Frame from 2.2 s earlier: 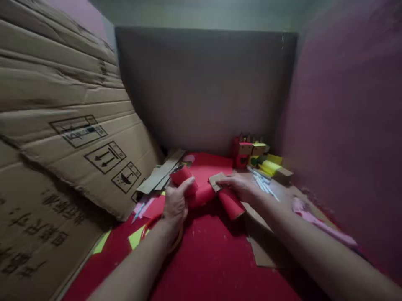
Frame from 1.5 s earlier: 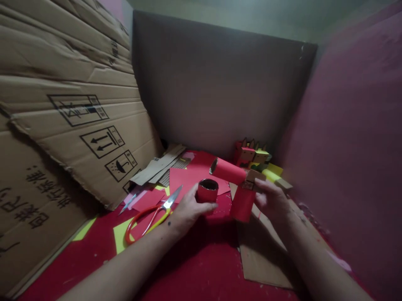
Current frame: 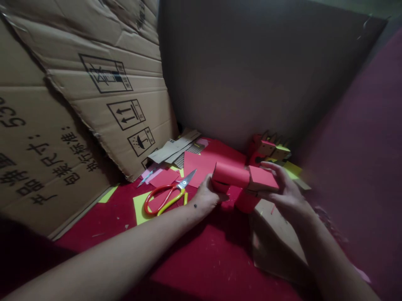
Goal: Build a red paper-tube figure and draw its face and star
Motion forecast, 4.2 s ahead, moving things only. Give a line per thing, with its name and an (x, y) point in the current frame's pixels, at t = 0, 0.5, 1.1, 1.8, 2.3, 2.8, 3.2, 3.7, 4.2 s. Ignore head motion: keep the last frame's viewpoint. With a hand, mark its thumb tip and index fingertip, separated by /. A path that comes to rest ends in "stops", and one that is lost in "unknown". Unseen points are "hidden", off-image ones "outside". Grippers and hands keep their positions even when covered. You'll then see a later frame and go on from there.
short red paper tube: (220, 186) (216, 187) (212, 190) (213, 190) (213, 190) (209, 193) (210, 193) (208, 196) (207, 197)
red tube figure with cardboard box joint: (249, 182) (246, 184) (231, 183) (228, 185) (227, 187) (227, 188) (227, 189) (226, 188) (238, 186)
left hand: (232, 198)/(223, 182) (228, 198)/(219, 183) (224, 200)/(218, 182) unknown
right hand: (257, 192)/(262, 166) (251, 194)/(254, 170) (231, 189)/(229, 157) (217, 182)/(209, 166) (217, 184)/(208, 164) (216, 184)/(207, 163) (215, 181)/(206, 163) (215, 182)/(205, 164) (262, 187)/(266, 153)

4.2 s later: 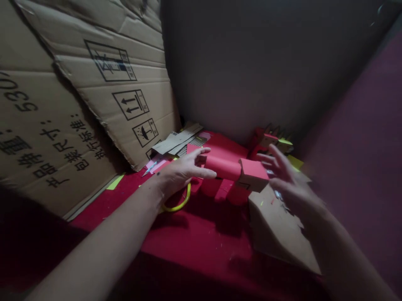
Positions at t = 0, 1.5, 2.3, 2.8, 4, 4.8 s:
left hand: (217, 174)/(215, 151) (203, 155)/(207, 151) (199, 181)/(201, 181) (202, 191)/(202, 189) (208, 188)/(202, 190) (208, 188)/(203, 191)
right hand: (264, 176)/(269, 144) (241, 198)/(241, 172) (238, 199)/(240, 173) (239, 199)/(238, 170) stops

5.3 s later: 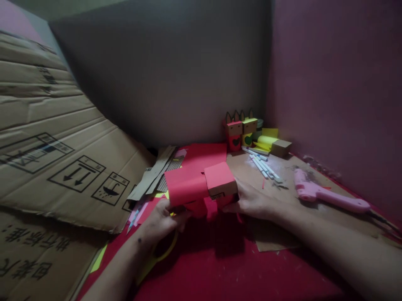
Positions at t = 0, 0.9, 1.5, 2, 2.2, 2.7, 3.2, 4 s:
short red paper tube: (195, 207) (196, 209) (196, 207) (198, 188) (200, 181) (196, 186) (193, 193) (194, 210)
red tube figure with cardboard box joint: (209, 185) (217, 184) (216, 182) (222, 165) (225, 160) (222, 164) (218, 170) (218, 183)
left hand: (192, 214)/(190, 215) (194, 217)/(193, 215) (183, 215)/(191, 199) (175, 192)/(175, 189) (179, 194)/(179, 193) (200, 207)/(194, 177) (204, 206)/(197, 186) (202, 211)/(197, 192)
right hand: (224, 211)/(211, 174) (224, 208)/(215, 188) (223, 207)/(214, 185) (227, 192)/(220, 176) (231, 187)/(219, 168) (227, 194)/(219, 176) (220, 204)/(217, 190) (240, 176)/(233, 168)

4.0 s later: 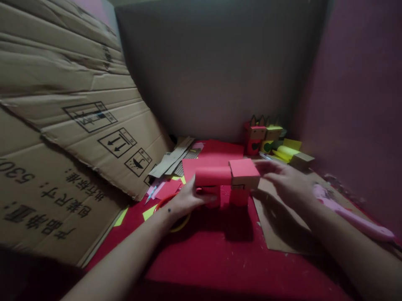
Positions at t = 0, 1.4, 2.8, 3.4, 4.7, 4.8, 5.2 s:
short red paper tube: (210, 196) (208, 198) (212, 189) (220, 170) (211, 185) (212, 184) (216, 171)
red tube figure with cardboard box joint: (235, 178) (222, 180) (232, 174) (244, 159) (232, 173) (232, 174) (238, 167)
left hand: (218, 198)/(214, 181) (214, 198)/(215, 184) (217, 183)/(215, 170) (220, 177)/(211, 162) (220, 180)/(213, 174) (220, 179)/(213, 172) (218, 178)/(206, 160)
right hand: (259, 175)/(253, 167) (222, 179)/(213, 173) (240, 203)/(230, 183) (248, 185)/(239, 164) (237, 204)/(229, 184) (236, 205)/(229, 185) (237, 196)/(233, 180)

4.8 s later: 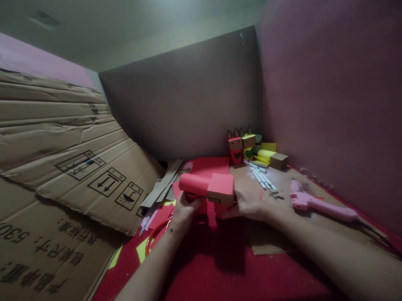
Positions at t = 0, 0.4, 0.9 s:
short red paper tube: (199, 203) (202, 189) (202, 189)
red tube figure with cardboard box joint: (214, 189) (219, 181) (222, 177)
left hand: (205, 197)/(199, 191) (204, 196)/(193, 181) (211, 199)/(197, 183)
right hand: (221, 219)/(214, 201) (222, 210)/(218, 194) (222, 204)/(217, 184)

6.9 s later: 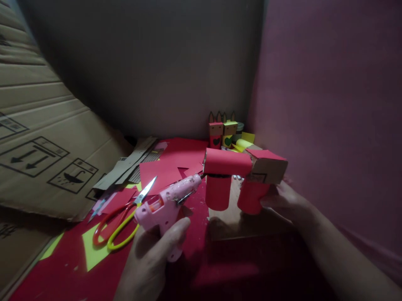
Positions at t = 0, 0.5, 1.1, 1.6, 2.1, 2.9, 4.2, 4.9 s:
short red paper tube: (218, 192) (218, 192) (218, 193) (217, 192) (218, 191) (235, 162) (192, 189) (170, 205)
red tube figure with cardboard box joint: (251, 171) (251, 172) (250, 172) (249, 172) (251, 171) (280, 154) (224, 167) (193, 181)
pink hot glue gun: (165, 207) (165, 208) (166, 208) (164, 209) (163, 210) (196, 201) (216, 207) hidden
right hand: (259, 201)/(249, 174) (260, 200)/(248, 177) (259, 202)/(248, 177) (258, 202)/(247, 178) (259, 203)/(249, 178) (276, 182)/(272, 160) (231, 196)/(219, 186) (195, 212)/(197, 188)

